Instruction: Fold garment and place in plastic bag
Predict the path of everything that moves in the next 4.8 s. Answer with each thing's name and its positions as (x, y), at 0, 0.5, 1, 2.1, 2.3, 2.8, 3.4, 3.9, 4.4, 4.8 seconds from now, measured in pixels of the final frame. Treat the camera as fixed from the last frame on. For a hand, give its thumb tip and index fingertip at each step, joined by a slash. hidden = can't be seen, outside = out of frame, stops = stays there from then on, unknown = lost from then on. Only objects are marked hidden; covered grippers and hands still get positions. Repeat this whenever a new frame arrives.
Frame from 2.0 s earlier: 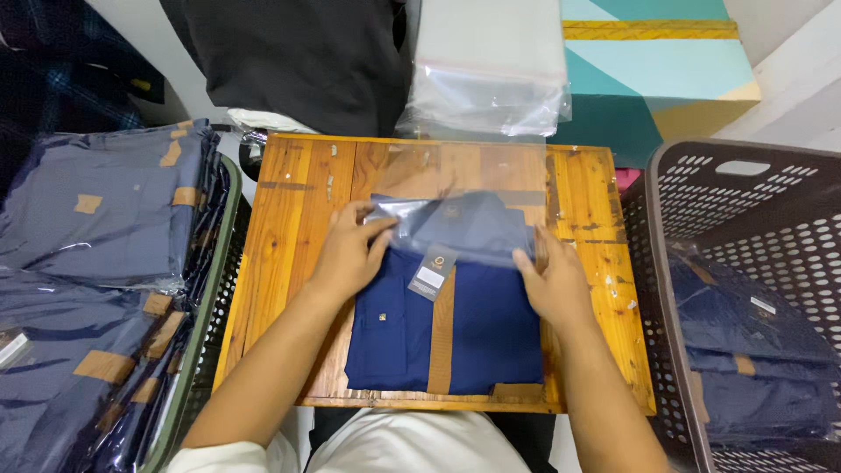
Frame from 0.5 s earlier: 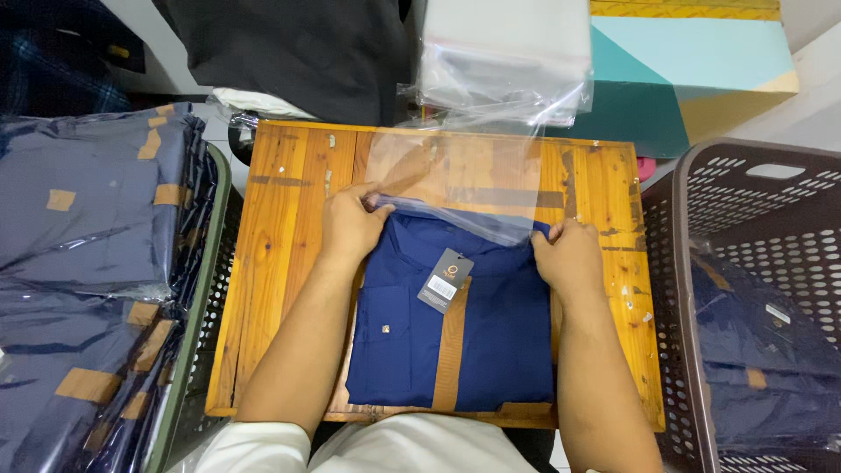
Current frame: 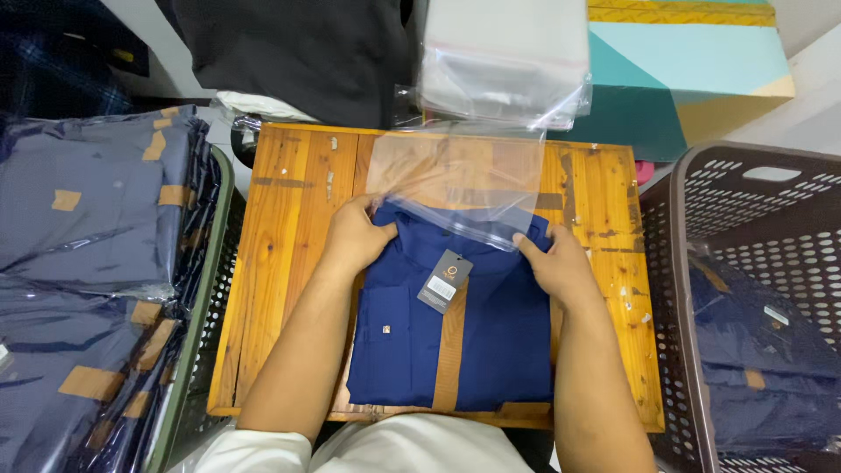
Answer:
navy shirt with brown trim: (453, 309) (452, 311) (435, 308) (443, 305) (444, 308) (440, 309) (450, 272) (453, 265) (454, 272) (454, 275)
clear plastic bag: (457, 180) (470, 180) (487, 178) (465, 174) (466, 175) (462, 184) (463, 170) (441, 169) stops
left hand: (402, 223)/(388, 205) (413, 229)/(395, 208) (410, 228)/(412, 182) (411, 210)/(395, 173) (399, 201)/(392, 184) (404, 214)/(390, 202) (402, 214)/(417, 200) (405, 222)/(415, 199) (407, 181)/(415, 164) (413, 204)/(430, 179)
right hand: (516, 240)/(536, 248) (509, 229)/(529, 215) (447, 263)/(464, 230) (433, 264)/(448, 259) (450, 262)/(454, 280) (445, 253)/(450, 283) (453, 219)/(457, 220) (445, 217)/(450, 194) (448, 231)/(446, 204) (446, 229)/(445, 205)

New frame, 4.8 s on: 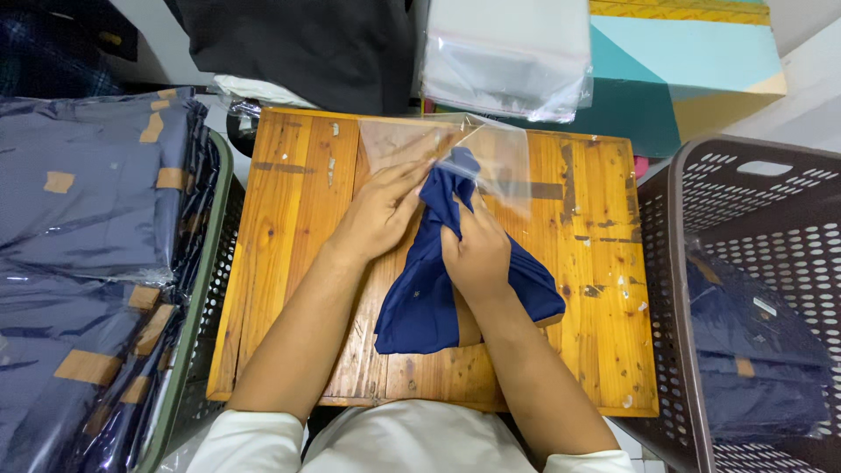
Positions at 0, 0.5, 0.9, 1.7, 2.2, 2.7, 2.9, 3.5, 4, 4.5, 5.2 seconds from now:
navy shirt with brown trim: (459, 261) (457, 249) (455, 250) (449, 260) (455, 248) (452, 241) (458, 242) (457, 231) stops
left hand: (420, 188)/(438, 164) (442, 228)/(462, 202) (452, 270)/(454, 216) (415, 236)/(431, 207) (405, 190)/(431, 196) (370, 181)/(447, 192) (389, 184)/(448, 197) (432, 215)/(402, 193) (406, 220)/(393, 203) (400, 212)/(403, 214) (403, 292)/(381, 262)
right hand: (451, 216)/(451, 192) (443, 195)/(455, 176) (451, 204)/(471, 183) (439, 204)/(453, 187) (449, 187)/(464, 159) (446, 185)/(458, 156) (453, 182)/(470, 150) (433, 179)/(476, 143) (436, 228)/(450, 192) (437, 195)/(491, 172) (518, 279)/(536, 276)

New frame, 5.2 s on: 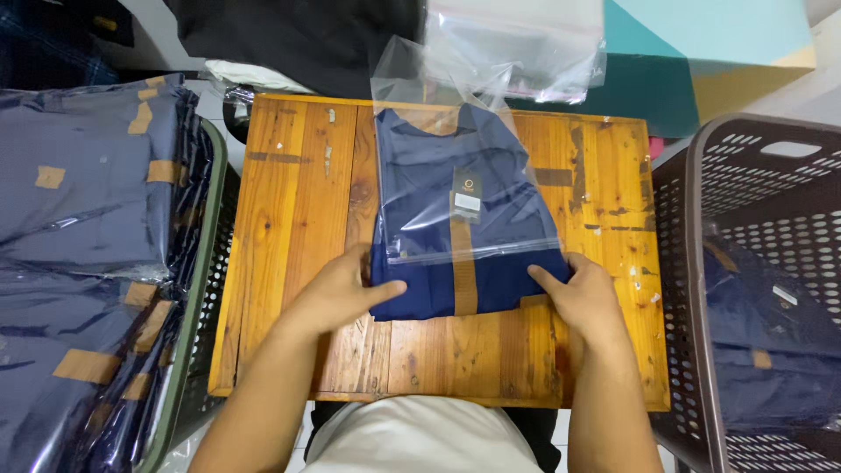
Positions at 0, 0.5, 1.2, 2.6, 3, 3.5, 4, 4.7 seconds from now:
navy shirt with brown trim: (461, 217) (462, 213) (465, 211) (447, 186) (453, 194) (450, 187) (431, 184) (430, 181)
clear plastic bag: (457, 158) (464, 152) (465, 156) (444, 151) (448, 151) (448, 147) (444, 155) (441, 171)
left hand: (404, 289)/(382, 257) (424, 296)/(416, 248) (426, 306)/(434, 284) (503, 253)/(500, 202) (389, 186)/(385, 189) (374, 173)/(398, 179) (352, 180)/(401, 180) (376, 193)/(445, 193)
right hand: (526, 271)/(545, 268) (441, 310)/(459, 262) (434, 312)/(428, 266) (446, 287)/(444, 265) (431, 288)/(460, 256) (472, 258)/(456, 251) (470, 249)/(455, 245) (447, 261)/(431, 243)

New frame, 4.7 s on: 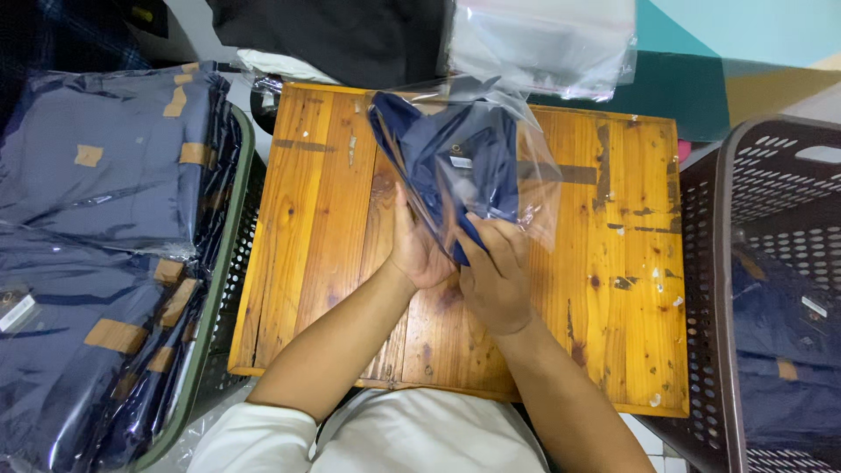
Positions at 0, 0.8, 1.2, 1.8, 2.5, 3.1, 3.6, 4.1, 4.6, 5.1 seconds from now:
navy shirt with brown trim: (453, 168) (443, 156) (452, 151) (456, 174) (458, 180) (458, 175) (456, 179) stops
clear plastic bag: (464, 160) (460, 157) (466, 160) (465, 183) (463, 185) (462, 188) (460, 189) (462, 190) (455, 193) (454, 197)
left hand: (398, 180)/(467, 183) (399, 185)/(466, 190) (412, 190)/(484, 201) (399, 192)/(403, 217) (412, 195)/(412, 202) (433, 239)/(340, 173) (439, 288)/(445, 283) (408, 262)/(399, 218) (422, 286)/(433, 262) (435, 294)/(448, 270)
right hand: (467, 247)/(452, 229) (444, 211)/(437, 195) (449, 205)/(438, 181) (492, 243)/(496, 235) (460, 274)/(475, 246) (453, 288)/(484, 261) (533, 274)/(568, 268) (549, 272)/(573, 245) (446, 305)/(459, 274) (432, 230)/(435, 187)

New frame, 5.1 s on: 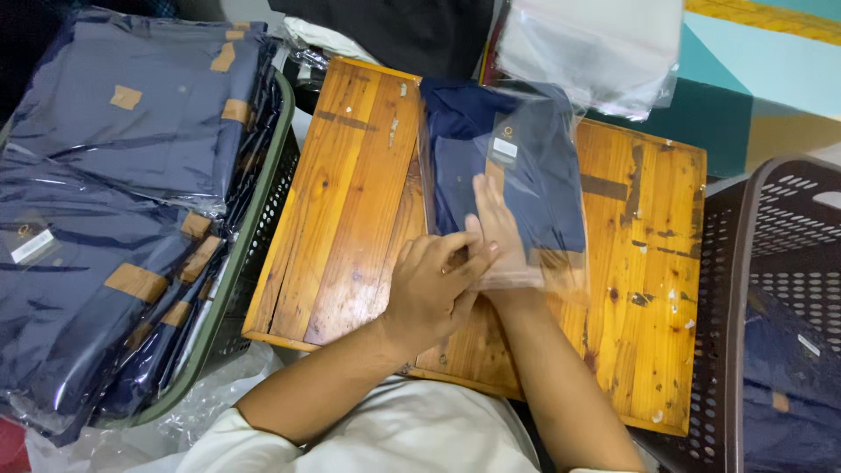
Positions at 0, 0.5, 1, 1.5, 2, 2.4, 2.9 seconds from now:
left hand: (478, 278)/(494, 257) (482, 301)/(502, 277) (502, 297)/(517, 273) (465, 206)/(458, 199) (407, 104)/(414, 92) (417, 96)/(427, 103) (422, 95)/(437, 91)
right hand: (469, 220)/(479, 177) (424, 241)/(420, 189) (448, 170)/(446, 145) (430, 165)/(427, 143) (427, 164)/(430, 128) (426, 148)/(448, 155) (445, 138)/(448, 134)

